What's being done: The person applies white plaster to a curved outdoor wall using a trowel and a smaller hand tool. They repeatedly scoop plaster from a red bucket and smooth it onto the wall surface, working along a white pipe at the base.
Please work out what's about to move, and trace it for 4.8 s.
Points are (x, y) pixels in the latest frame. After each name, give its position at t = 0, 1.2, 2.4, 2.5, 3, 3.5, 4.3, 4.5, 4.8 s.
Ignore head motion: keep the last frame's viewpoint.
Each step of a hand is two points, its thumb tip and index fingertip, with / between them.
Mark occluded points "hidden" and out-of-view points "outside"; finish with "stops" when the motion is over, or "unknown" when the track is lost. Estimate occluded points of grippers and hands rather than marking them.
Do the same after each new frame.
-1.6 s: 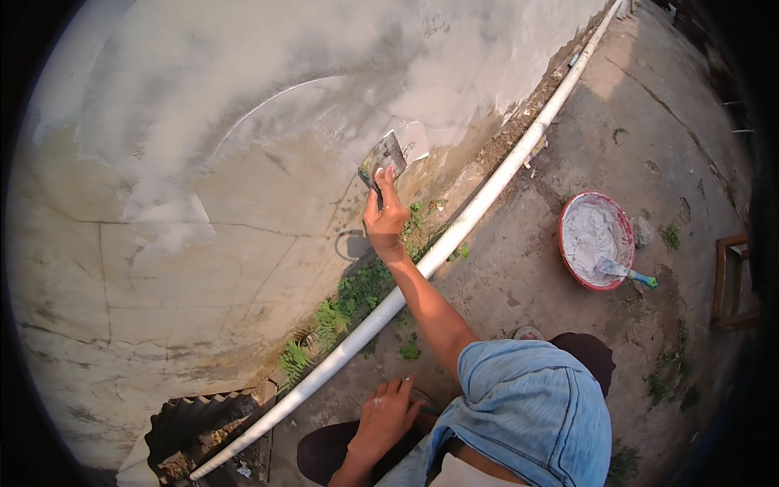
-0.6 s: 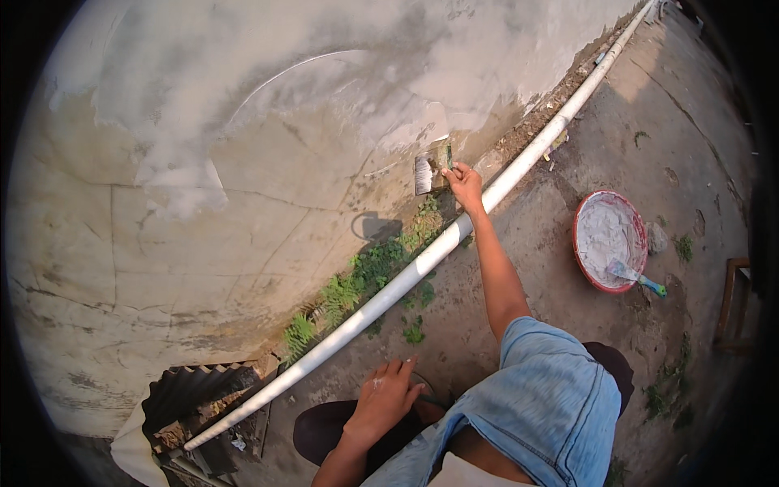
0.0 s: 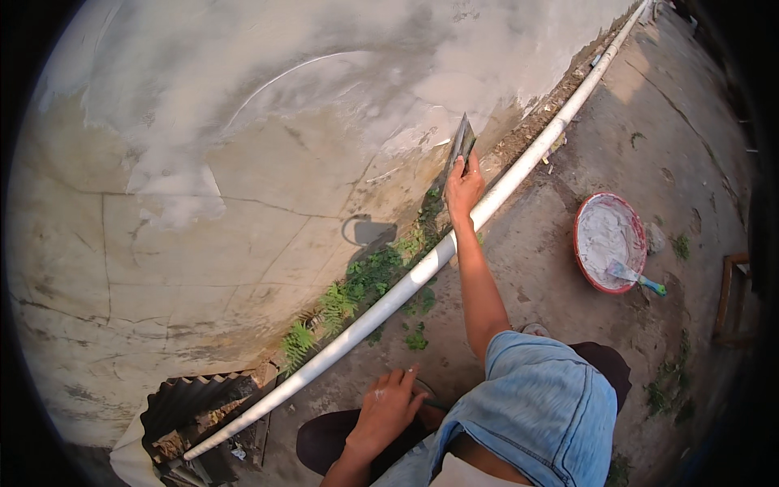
flat metal plastering scraper: (461, 144) (453, 158) (470, 135) (496, 109) (414, 66) (438, 66) (511, 42) (449, 57) (344, 155)
right hand: (459, 159)/(468, 146) (442, 189)/(446, 169) (462, 163)/(463, 146) (494, 133)/(495, 119) (430, 97)/(426, 65) (449, 97)/(436, 72) (502, 57)/(503, 30) (446, 82)/(447, 53) (368, 183)/(358, 158)

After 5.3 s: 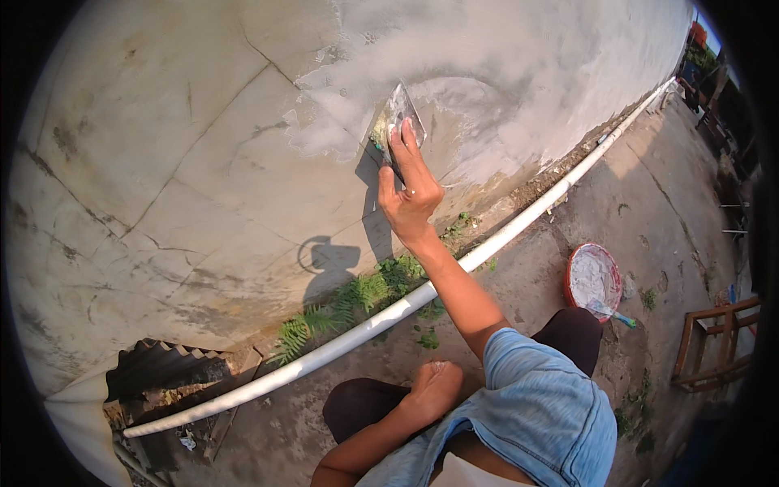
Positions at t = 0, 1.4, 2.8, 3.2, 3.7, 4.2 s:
flat metal plastering scraper: (398, 123) outside outside outside outside outside
left hand: (450, 382)/(447, 385) (460, 357)/(447, 347) (460, 348)/(445, 334) (460, 343)/(444, 331) (461, 340)/(446, 329) (464, 339)/(448, 326)
right hand: (388, 164)/(392, 129) (461, 16)/outside outside outside outside (269, 22)/outside

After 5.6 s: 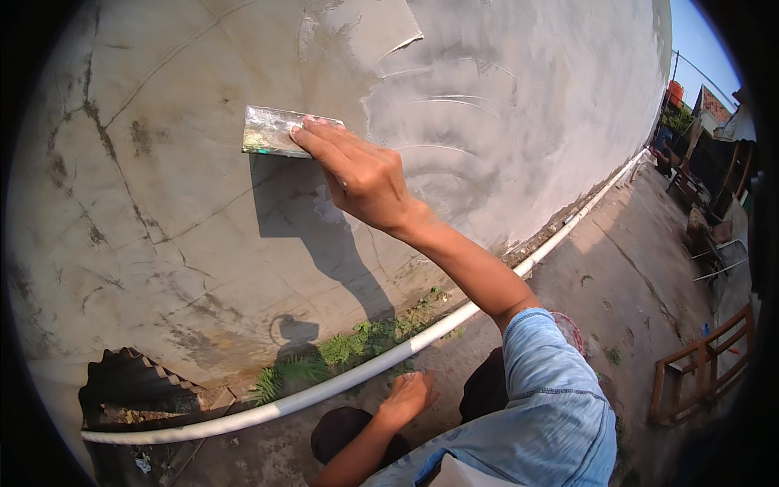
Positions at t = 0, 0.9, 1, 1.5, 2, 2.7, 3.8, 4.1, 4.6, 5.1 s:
flat metal plastering scraper: (290, 133) outside outside (441, 6) outside outside (230, 45) (377, 8) (455, 22) (318, 16)
right hand: (327, 151)/(298, 127) (404, 34)/outside (386, 31)/outside (428, 29)/outside (382, 4)/outside outside (286, 61)/(253, 37) (377, 50)/(380, 8) (453, 59)/(457, 30) (331, 78)/(329, 28)

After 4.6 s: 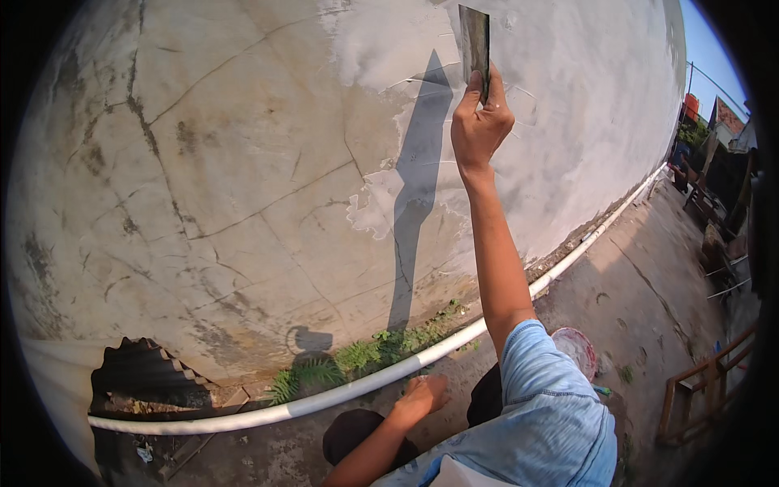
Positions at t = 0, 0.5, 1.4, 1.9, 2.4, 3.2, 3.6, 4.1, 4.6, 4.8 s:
flat metal plastering scraper: (475, 49) (352, 40) (332, 23) (494, 49) (293, 214) (310, 132) (315, 131) (314, 128) (296, 149) (293, 150)
right hand: (473, 83)/(477, 56) (363, 98)/(363, 53) (343, 64)/(334, 20) (492, 70)/(496, 56) (323, 224)/(295, 218) (301, 193)/(310, 146) (291, 198)/(297, 156) (294, 165)/(300, 146) (284, 191)/(286, 174) (281, 191)/(282, 154)

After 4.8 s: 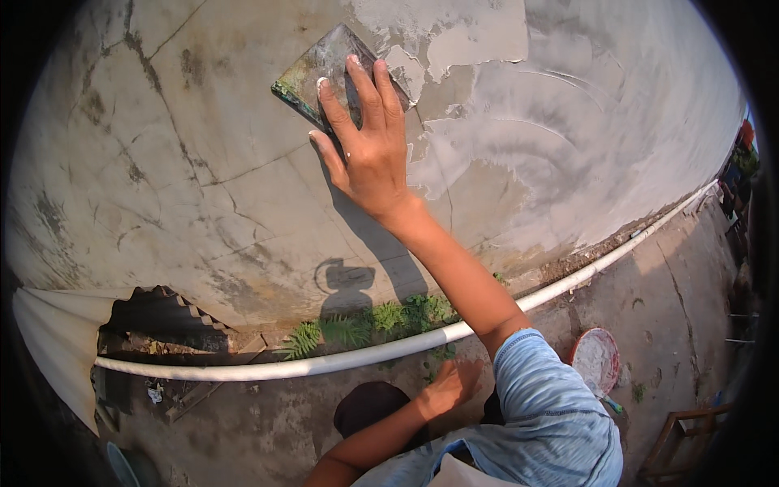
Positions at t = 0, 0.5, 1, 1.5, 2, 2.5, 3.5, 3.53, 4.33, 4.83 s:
flat metal plastering scraper: (338, 83) (340, 90) (322, 124) (308, 133) (326, 148) (322, 151) (466, 202) (475, 206) (637, 102) (566, 59)
left hand: (469, 382)/(475, 362) (480, 388)/(478, 368) (477, 386)/(474, 370) (479, 391)/(473, 373) (477, 390)/(472, 372) (472, 390)/(467, 368) (473, 325)/(462, 312) (475, 323)/(464, 310) (491, 353)/(487, 332) (493, 356)/(487, 337)
right hand: (320, 132)/(323, 86) (327, 168)/(313, 138) (316, 171)/(315, 146) (327, 166)/(308, 129) (334, 190)/(314, 171) (332, 176)/(327, 160) (485, 214)/(479, 191) (497, 215)/(490, 194) (637, 112)/(641, 97) (554, 81)/(569, 42)

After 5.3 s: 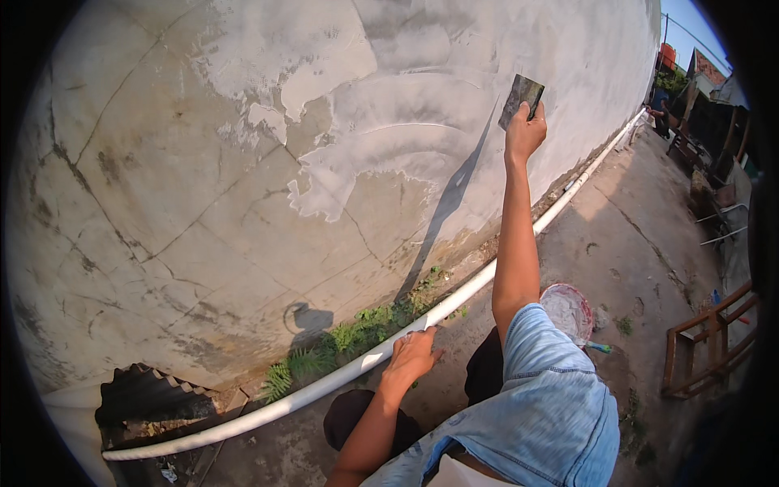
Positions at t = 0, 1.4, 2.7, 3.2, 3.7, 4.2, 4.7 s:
flat metal plastering scraper: (521, 102) (254, 138) (240, 206) (262, 184) (409, 113) (241, 164) (258, 134)
left hand: (444, 350)/(433, 332) (441, 359)/(433, 336) (440, 372)/(436, 365) (445, 370)/(436, 351) stops
right hand: (523, 103)/(523, 96) (287, 152)/(248, 122) (247, 238)/(223, 212) (277, 181)/(291, 167) (406, 141)/(411, 113) (256, 194)/(216, 185) (277, 176)/(228, 153)

